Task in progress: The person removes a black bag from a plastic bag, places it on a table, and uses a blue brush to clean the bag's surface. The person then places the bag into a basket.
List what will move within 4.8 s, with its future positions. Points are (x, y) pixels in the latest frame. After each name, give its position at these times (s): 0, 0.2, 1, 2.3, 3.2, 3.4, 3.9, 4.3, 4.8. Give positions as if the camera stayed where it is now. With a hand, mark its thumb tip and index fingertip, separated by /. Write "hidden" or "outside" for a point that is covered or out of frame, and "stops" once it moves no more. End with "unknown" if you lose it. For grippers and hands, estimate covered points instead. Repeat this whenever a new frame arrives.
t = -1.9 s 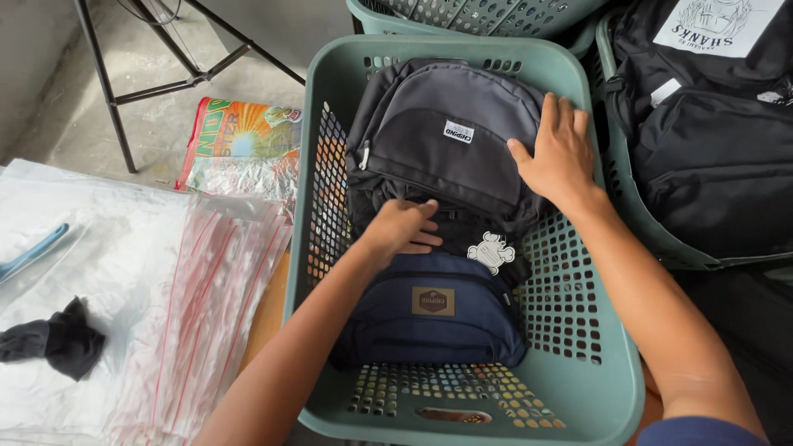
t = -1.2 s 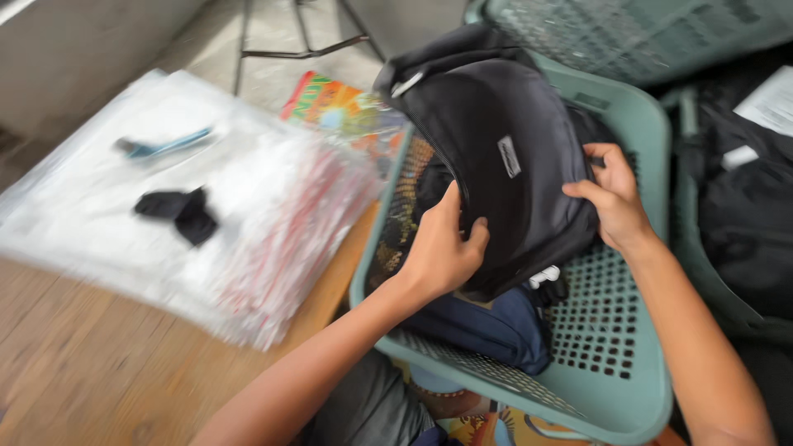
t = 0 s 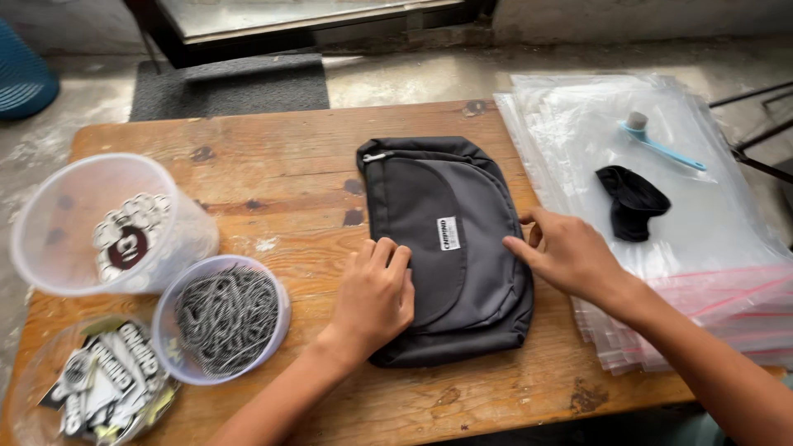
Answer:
black and grey flap bag: (446, 251) (464, 251) (469, 245) (440, 248) (441, 254) (447, 255) stops
light blue brush: (659, 145) (659, 145) (666, 122) (407, 211) (454, 283) (471, 229) (460, 165) (474, 323) (486, 246)
left hand: (407, 279)/(406, 260) (445, 281)/(432, 263) (455, 293)/(441, 278) (381, 285)/(386, 268) (407, 285)/(413, 274) (420, 295)/(414, 277) stops
right hand: (510, 243)/(522, 224) (591, 191)/(604, 195) (691, 138)/(703, 112) (415, 207)/(412, 198) (467, 284)/(464, 279) (482, 244)/(479, 234) (463, 171)/(465, 165) (491, 321)/(484, 318) (493, 257)/(497, 246)

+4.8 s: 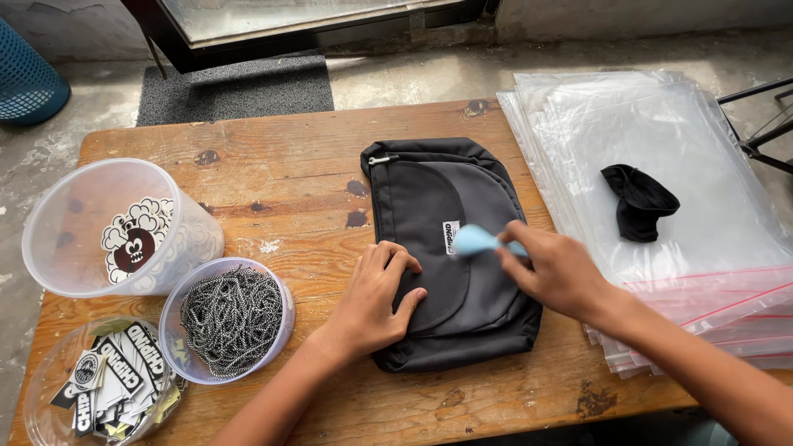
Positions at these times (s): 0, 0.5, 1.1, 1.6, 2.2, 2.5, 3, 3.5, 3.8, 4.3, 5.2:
black and grey flap bag: (451, 253) (455, 249) (463, 250) (459, 250) (464, 268) (465, 274) (461, 272) (449, 240) (443, 234) stops
light blue brush: (491, 244) (511, 245) (504, 259) (449, 273) (452, 279) (434, 302) (431, 217) (438, 168) (401, 292) (364, 226) (416, 275)
left hand: (421, 291)/(417, 275) (468, 289)/(445, 271) (374, 290)/(357, 267) (399, 292)/(387, 282) (396, 303)/(381, 285) (393, 304)/(375, 285) (384, 304)/(368, 287) (379, 298)/(362, 282) (356, 292)/(343, 257) (359, 293)/(339, 251) (378, 298)/(386, 258)
right hand: (498, 254)/(502, 244) (487, 297)/(529, 253) (506, 297)/(519, 265) (468, 275)/(450, 254) (470, 284)/(451, 275) (453, 312)/(450, 305) (440, 228)/(442, 216) (441, 174)/(447, 160) (410, 295)/(403, 285) (370, 232)/(366, 221) (429, 275)/(417, 269)

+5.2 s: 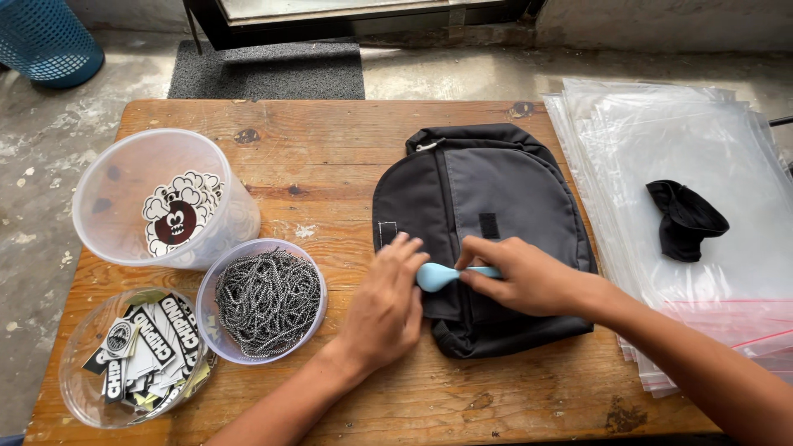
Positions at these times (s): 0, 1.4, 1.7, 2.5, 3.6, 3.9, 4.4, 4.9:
light blue brush: (455, 274) (584, 293) (574, 335) (575, 336) (645, 279) (618, 223) (632, 349) (628, 243)
left hand: (415, 293)/(428, 253) (493, 335)/(497, 295) (510, 329)/(512, 313) (511, 311)/(508, 314) (555, 258)/(580, 258) (559, 256)/(569, 259) (548, 256)/(562, 261) (522, 202)/(550, 176)
right hand: (469, 275)/(457, 268) (595, 310)/(592, 298) (586, 350)/(588, 341) (591, 346)/(582, 340) (656, 286)/(654, 282) (627, 229)/(626, 225) (639, 354)/(644, 362) (639, 247)/(632, 244)

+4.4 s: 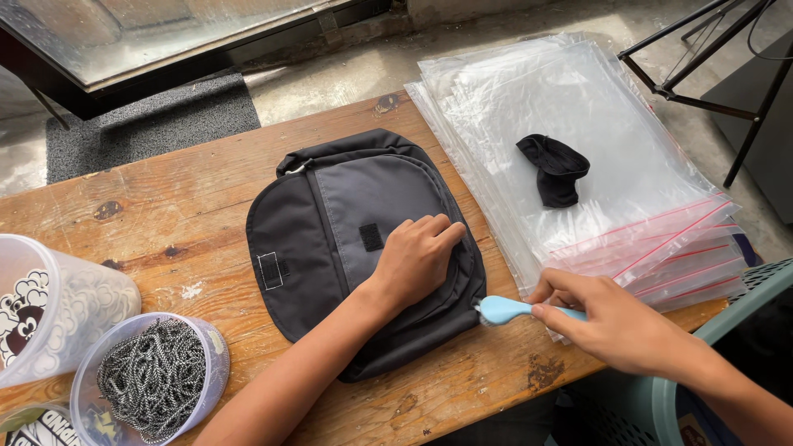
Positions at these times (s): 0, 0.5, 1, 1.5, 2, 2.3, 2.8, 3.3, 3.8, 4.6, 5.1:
light blue brush: (525, 310) (492, 211) (451, 173) (454, 171) (400, 156) (416, 137) (430, 144) (415, 117) (393, 145) (478, 337) (510, 304)
left hand: (438, 241)/(450, 242) (403, 195)/(419, 164) (407, 184)/(411, 177) (377, 188)/(370, 157) (377, 187)/(372, 180) (372, 188)/(372, 177) (380, 232)/(369, 188) (381, 233)/(372, 190) (381, 232)/(373, 192) (381, 229)/(375, 196) (414, 315)/(398, 250)
right hand: (531, 312)/(539, 318) (500, 213)/(498, 210) (454, 175)/(458, 173) (460, 171)/(465, 169) (401, 153)/(404, 150) (416, 137)/(422, 131) (432, 147)/(435, 141) (417, 128)/(417, 121) (396, 149)/(397, 141) (482, 341)/(486, 341) (518, 317)/(523, 309)

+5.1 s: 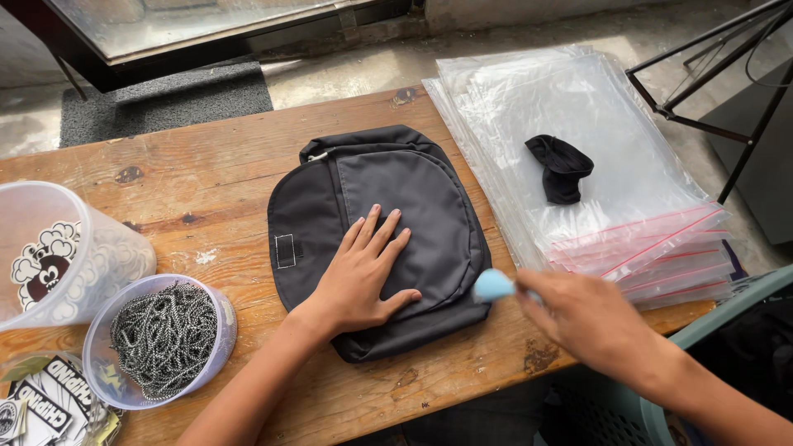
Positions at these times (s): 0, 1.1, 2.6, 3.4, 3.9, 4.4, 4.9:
black and grey flap bag: (384, 242) (366, 238) (395, 242) (397, 247) (402, 243) (407, 242) (412, 243)
light blue brush: (512, 290) (419, 234) (458, 174) (496, 170) (464, 186) (507, 210) (523, 272)
left hand: (420, 295)/(409, 233) (355, 280)/(355, 243) (391, 239)/(396, 202) (440, 207)/(462, 200) (431, 187)/(446, 184) (440, 194)/(455, 191) (444, 195)/(461, 194)
right hand: (519, 302)/(524, 296) (428, 248)/(426, 241) (456, 205)/(470, 190) (504, 181)/(503, 173) (468, 191)/(458, 182) (526, 224)/(507, 213) (545, 272)/(523, 268)

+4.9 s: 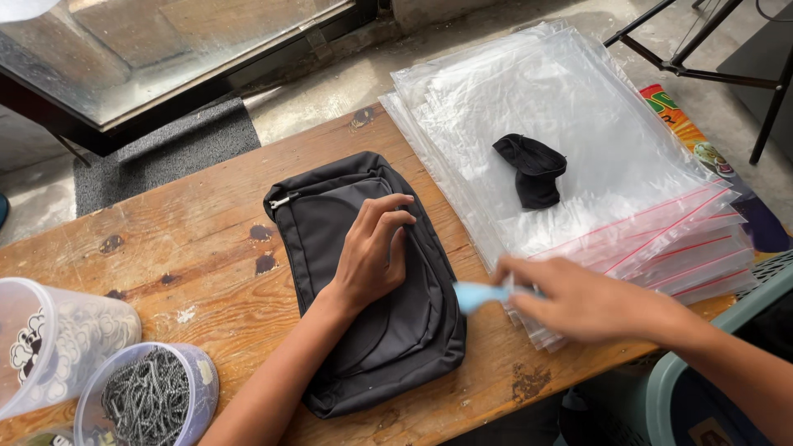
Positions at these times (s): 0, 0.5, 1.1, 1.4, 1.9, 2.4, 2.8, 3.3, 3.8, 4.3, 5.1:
black and grey flap bag: (369, 282) (364, 284) (364, 285) (362, 284) (355, 286) (340, 284) (275, 203) (355, 277) (367, 287) stops
light blue brush: (496, 295) (463, 273) (413, 259) (349, 192) (428, 247) (447, 276) (481, 143) (410, 138) (364, 198) (291, 215) (377, 394)
left hand: (398, 225)/(413, 223) (395, 221)/(406, 216) (349, 302)/(340, 261) (330, 306)/(333, 273) (328, 308)/(328, 277) (296, 305)/(314, 276) (244, 335)/(213, 286) (268, 256)/(270, 240) (302, 274)/(274, 259) (296, 283)/(287, 268) (315, 299)/(309, 272)
right hand: (516, 294)/(497, 288) (472, 274)/(456, 260) (431, 269)/(416, 250) (364, 201)/(351, 186) (465, 274)/(440, 243) (415, 269)/(434, 270) (418, 159)/(461, 176) (412, 172)/(427, 173) (357, 213)/(386, 191) (301, 220)/(295, 208) (388, 392)/(382, 393)

